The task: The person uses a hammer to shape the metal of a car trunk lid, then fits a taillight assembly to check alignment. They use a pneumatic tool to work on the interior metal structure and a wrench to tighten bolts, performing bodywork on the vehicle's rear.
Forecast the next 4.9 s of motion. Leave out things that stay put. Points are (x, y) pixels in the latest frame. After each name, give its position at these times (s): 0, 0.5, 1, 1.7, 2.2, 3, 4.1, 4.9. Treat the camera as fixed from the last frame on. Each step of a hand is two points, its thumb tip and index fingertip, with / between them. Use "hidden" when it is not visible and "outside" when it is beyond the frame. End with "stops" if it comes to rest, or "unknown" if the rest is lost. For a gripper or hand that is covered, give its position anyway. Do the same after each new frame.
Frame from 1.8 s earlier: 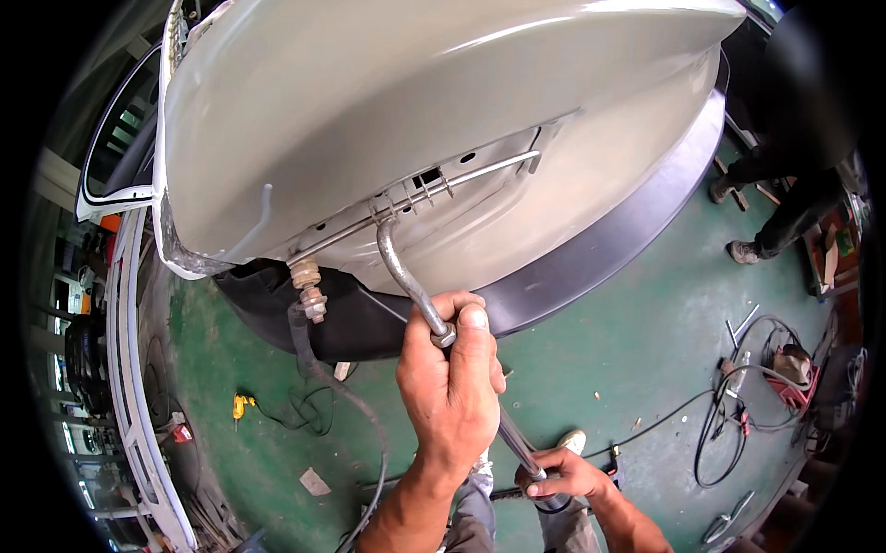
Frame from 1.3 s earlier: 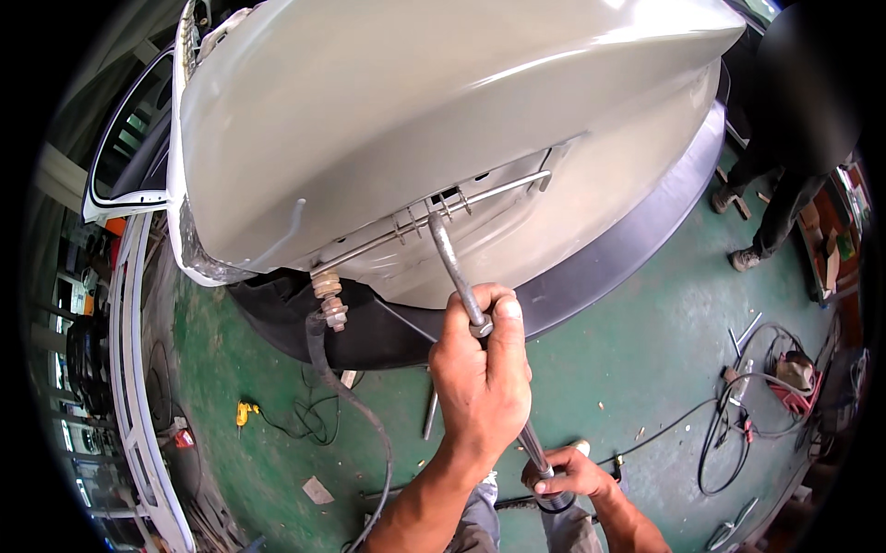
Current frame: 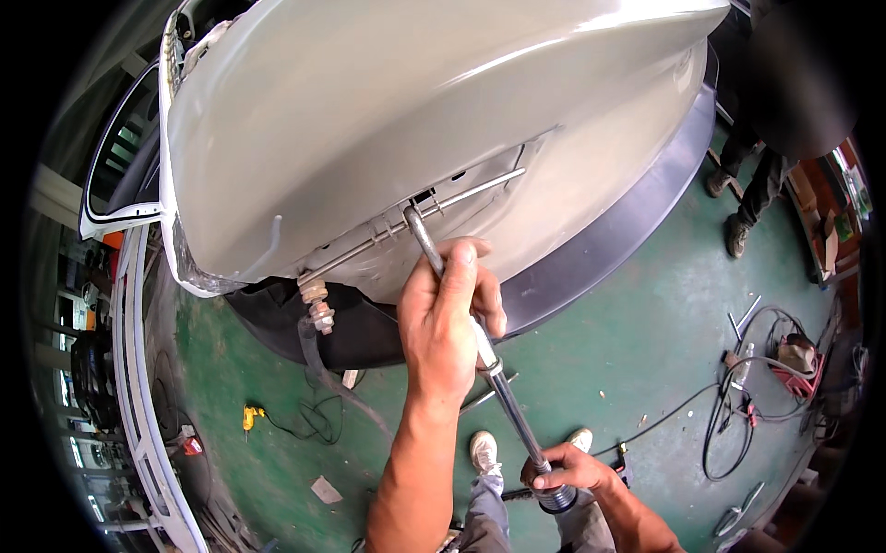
steel slide hammer with hook: (489, 362) (495, 359) (497, 367) (495, 377) (504, 365) (488, 367) (485, 377) (471, 380)
left hand: (462, 247)/(484, 252) (463, 242)/(490, 263) (459, 246)/(489, 265) (463, 245)/(488, 266) (470, 245)/(497, 262) (449, 252)/(481, 266) (450, 250)/(478, 264) (450, 263)/(473, 280)
right hand: (534, 485)/(528, 479) (520, 461)/(520, 451) (532, 486)/(533, 475) (527, 483)/(528, 476) (536, 477)/(535, 472) (524, 480)/(526, 472) (522, 491)/(525, 481) (509, 498)/(510, 490)

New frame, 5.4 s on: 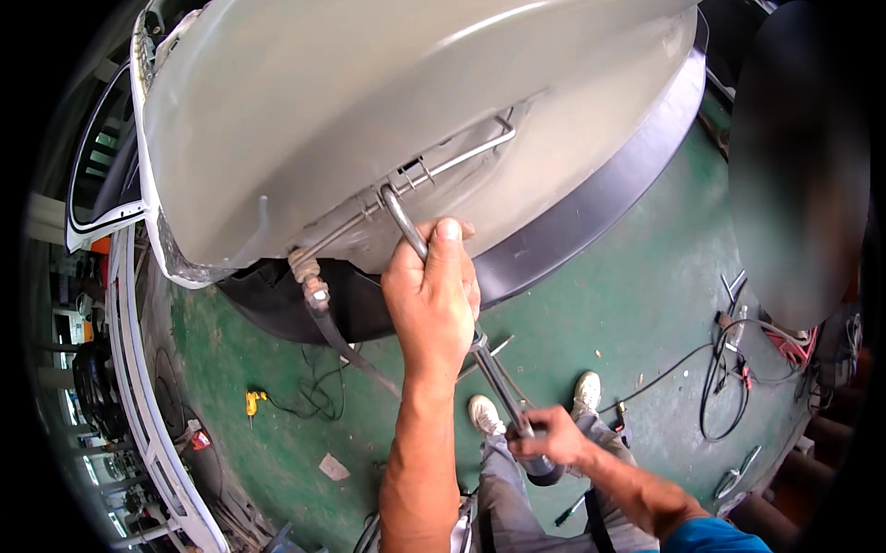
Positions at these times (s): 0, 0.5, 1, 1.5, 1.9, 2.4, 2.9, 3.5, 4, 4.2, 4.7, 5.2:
steel slide hammer with hook: (479, 346) (469, 346) (478, 349) (462, 352) (469, 344) (561, 377) (586, 334) (507, 363) stops
thin bent metal rod: (404, 189) (404, 189) (404, 189) (404, 189) (404, 189) (404, 189) (406, 195) (408, 203) (461, 170) (595, 141) (355, 451) (407, 513)
small metal pull rings: (411, 181) (411, 181) (411, 181) (411, 181) (411, 181) (411, 181) (411, 181) (411, 181) (411, 181) (411, 181) (411, 181) (399, 208)
left hand: (446, 220)/(471, 236) (446, 216)/(468, 232) (449, 224)/(474, 241) (453, 230)/(473, 248) (442, 228)/(467, 238) (564, 387)/(550, 349) (480, 475)/(474, 467) (516, 420)/(511, 411) (465, 409)/(466, 395) (473, 417)/(478, 398) (343, 440)/(380, 429) (417, 498)/(434, 501)
right hand: (511, 443)/(511, 434) (520, 471)/(519, 461) (523, 453)/(524, 444) (519, 458)/(519, 451) (523, 442)/(523, 432) (546, 438)/(551, 438) (571, 368)/(576, 370) (526, 192)/(497, 187) (565, 116)/(553, 119) (669, 137)/(658, 136) (512, 263)/(518, 245) (467, 167)/(469, 182)

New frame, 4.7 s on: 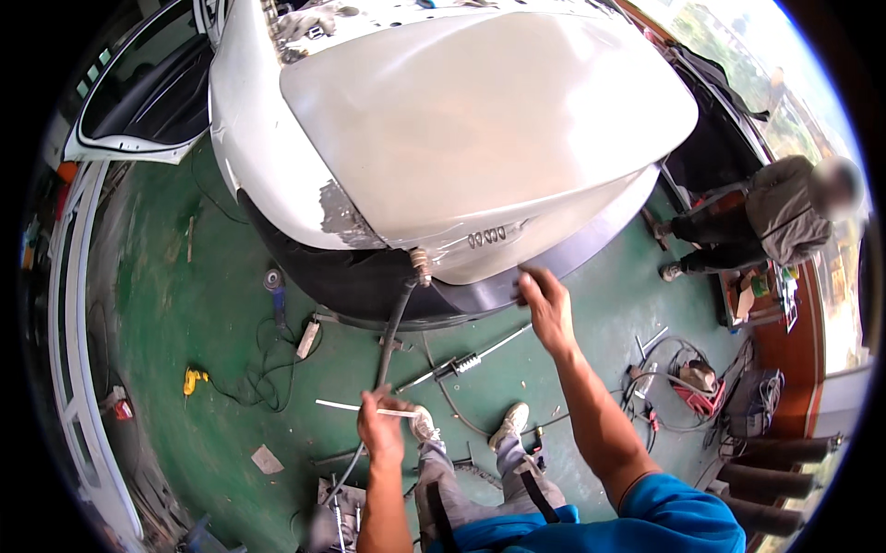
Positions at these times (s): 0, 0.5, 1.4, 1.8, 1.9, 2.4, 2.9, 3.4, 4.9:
thin bent metal rod: (365, 408) (358, 498) (351, 487) (349, 486) (345, 484) (348, 478) hidden hidden hidden
small metal pull rings: (487, 238) (470, 243) (487, 239) (496, 239) (492, 235) (493, 237) (495, 268) hidden (474, 235)
left hand: (363, 396)/(389, 391) (369, 483)/(382, 488) (359, 480)/(372, 486) (355, 481)/(367, 487) (350, 477)/(364, 482) (352, 472)/(363, 479) (325, 511)/(327, 511) outside outside
right hand: (518, 282)/(516, 276) (505, 232)/(497, 238) (499, 235)/(499, 240) (500, 232)/(496, 241) (497, 231)/(492, 241) (496, 233)/(494, 238) (510, 261)/(503, 258) (525, 226)/(521, 211) (469, 235)/(476, 235)

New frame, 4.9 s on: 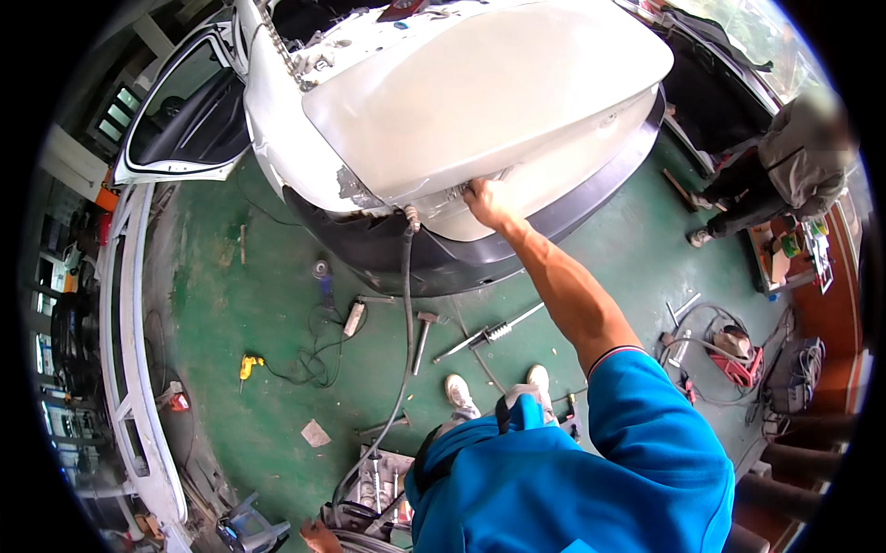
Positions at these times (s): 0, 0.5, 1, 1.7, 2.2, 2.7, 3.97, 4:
small metal pull rings: (467, 191) (473, 188) (473, 197) (489, 237) (483, 200) (467, 195) (472, 194) (480, 201)
left hand: (319, 522)/(307, 518) (386, 508)/(387, 508) (419, 501)/(417, 499) (323, 410)/(323, 409) (371, 419)/(375, 412) (358, 411)/(361, 403) (362, 419)/(364, 409) (361, 420)/(363, 409)
right hand: (466, 193)/(474, 194) (472, 194)/(477, 194) (474, 202)/(481, 206) (496, 223)/(485, 231) (482, 203)/(483, 204) (468, 199)/(473, 199) (478, 196)/(479, 201) (481, 197)/(479, 203)

